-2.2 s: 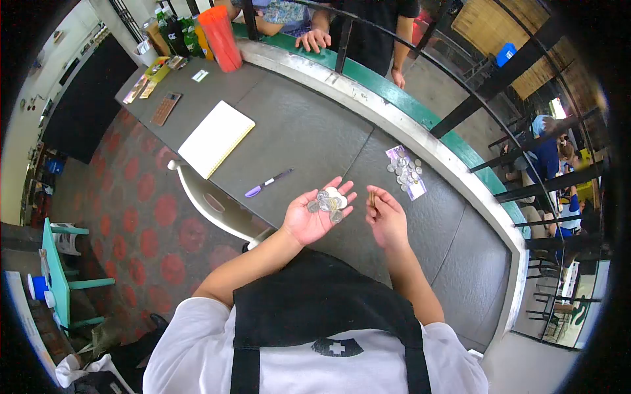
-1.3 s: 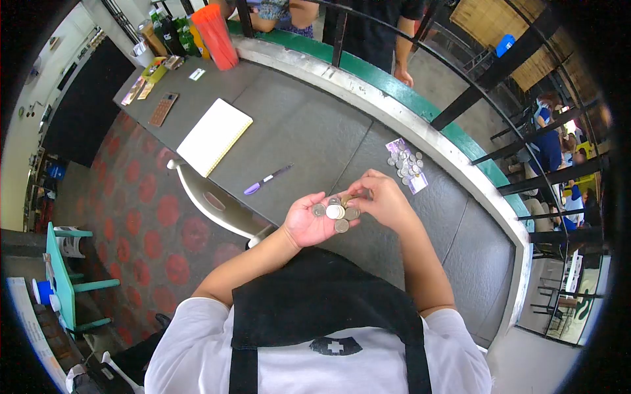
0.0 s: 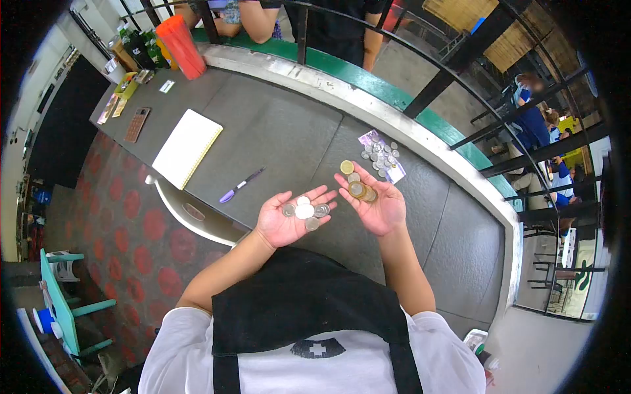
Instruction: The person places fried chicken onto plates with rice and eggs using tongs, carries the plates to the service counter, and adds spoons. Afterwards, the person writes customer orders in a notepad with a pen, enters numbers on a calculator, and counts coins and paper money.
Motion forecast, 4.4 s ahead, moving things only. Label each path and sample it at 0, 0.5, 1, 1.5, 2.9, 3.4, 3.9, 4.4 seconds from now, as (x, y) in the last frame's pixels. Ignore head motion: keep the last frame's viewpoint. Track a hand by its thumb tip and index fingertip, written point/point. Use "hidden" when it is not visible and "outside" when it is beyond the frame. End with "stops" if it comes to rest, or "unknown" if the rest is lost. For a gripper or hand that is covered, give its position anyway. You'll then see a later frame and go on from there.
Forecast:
handful of mixed coins: (306, 212) (305, 212) (303, 211) (302, 210) (286, 207) (288, 209) (288, 212) (300, 209)
bunch of gold coins: (359, 186) (356, 186) (355, 187) hidden (325, 221) (320, 216) (333, 208) (331, 202)
right hand: (379, 179)/(352, 165) (377, 178)/(350, 164) (374, 174)/(349, 165) (333, 202)/(334, 203) (304, 222)/(311, 215) (304, 219)/(304, 204) (312, 212)/(318, 210) (311, 205)/(316, 198)

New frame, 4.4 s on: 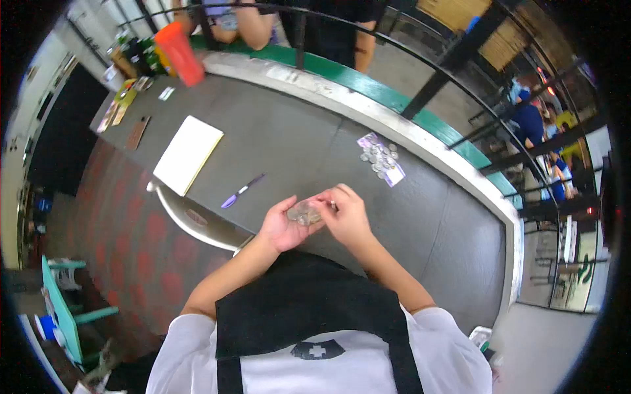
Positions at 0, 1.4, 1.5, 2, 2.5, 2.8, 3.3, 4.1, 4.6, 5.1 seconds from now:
handful of mixed coins: (303, 213) (307, 207) (309, 206) (323, 208) (327, 210) (322, 210) (320, 205) (306, 205) stops
left hand: (293, 195)/(320, 196) (313, 191)/(311, 201) (314, 190)/(312, 201) (323, 192)/(334, 198) (330, 195)/(340, 201) (331, 195)/(324, 208) (328, 189)/(320, 204) (315, 190)/(305, 206) stops
right hand: (313, 209)/(318, 202) (380, 149)/(381, 141) (379, 149)/(382, 142) (382, 150)/(387, 145) (349, 200)/(349, 191) (388, 158)/(392, 153) (372, 156)/(379, 147) (393, 157)/(393, 163) (386, 154)/(383, 156) (375, 151)/(377, 153)

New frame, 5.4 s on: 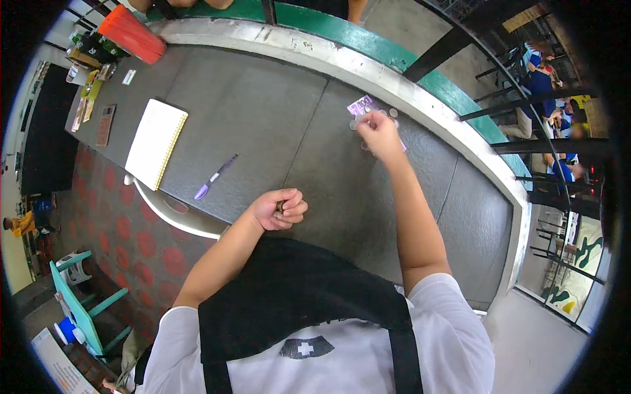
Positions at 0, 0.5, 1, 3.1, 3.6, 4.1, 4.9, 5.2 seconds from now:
handful of mixed coins: (280, 207) (280, 207) (271, 221) (288, 281) (256, 314) (283, 281) (330, 223) hidden
pile of silver coins: (367, 122) (356, 123) (351, 133) hidden hidden (397, 215) (403, 229) (397, 235)
left hand: (293, 188)/(281, 206) (293, 188)/(281, 207) (289, 201)/(274, 219) (311, 271)/(295, 283) (272, 304)/(258, 309) (282, 273)/(281, 283) (336, 231)/(333, 219) (336, 229)/(327, 216)
right hand: (360, 125)/(364, 124) (349, 131)/(360, 123) (344, 141)/(353, 129) (327, 217)/(326, 202) (428, 228)/(418, 220) (380, 211)/(394, 202) (404, 223)/(411, 214) (386, 220)/(384, 218)

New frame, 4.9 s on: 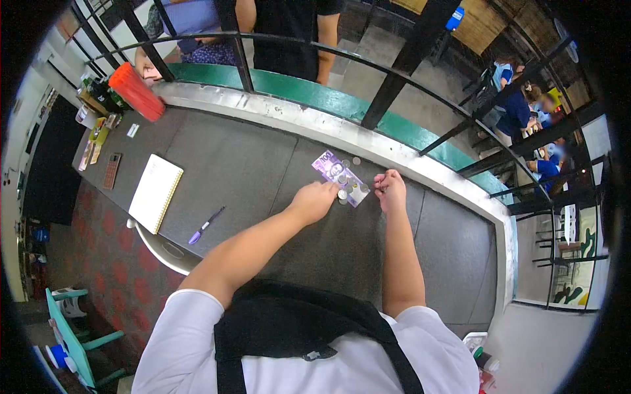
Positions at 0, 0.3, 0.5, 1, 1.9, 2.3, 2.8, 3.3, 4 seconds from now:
handful of mixed coins: (328, 193) hidden hidden hidden hidden hidden (295, 210) (177, 393) outside
pile of silver coins: (383, 187) (379, 190) (377, 193) (370, 199) (368, 204) (351, 201) (258, 272) (176, 329) outside
left hand: (334, 198)/(330, 190) (333, 197)/(325, 189) (335, 200)/(325, 193) (327, 205)/(321, 196) (340, 176)/(336, 182) (342, 180)/(339, 174) (300, 192)/(300, 198) (168, 387)/(172, 390) outside
right hand: (382, 183)/(384, 174) (368, 184)/(367, 186) (362, 191)/(370, 185) (364, 188)/(362, 184) (363, 194)/(369, 192) (340, 202)/(349, 198) (344, 212)/(350, 211) (161, 319)/(167, 326) outside

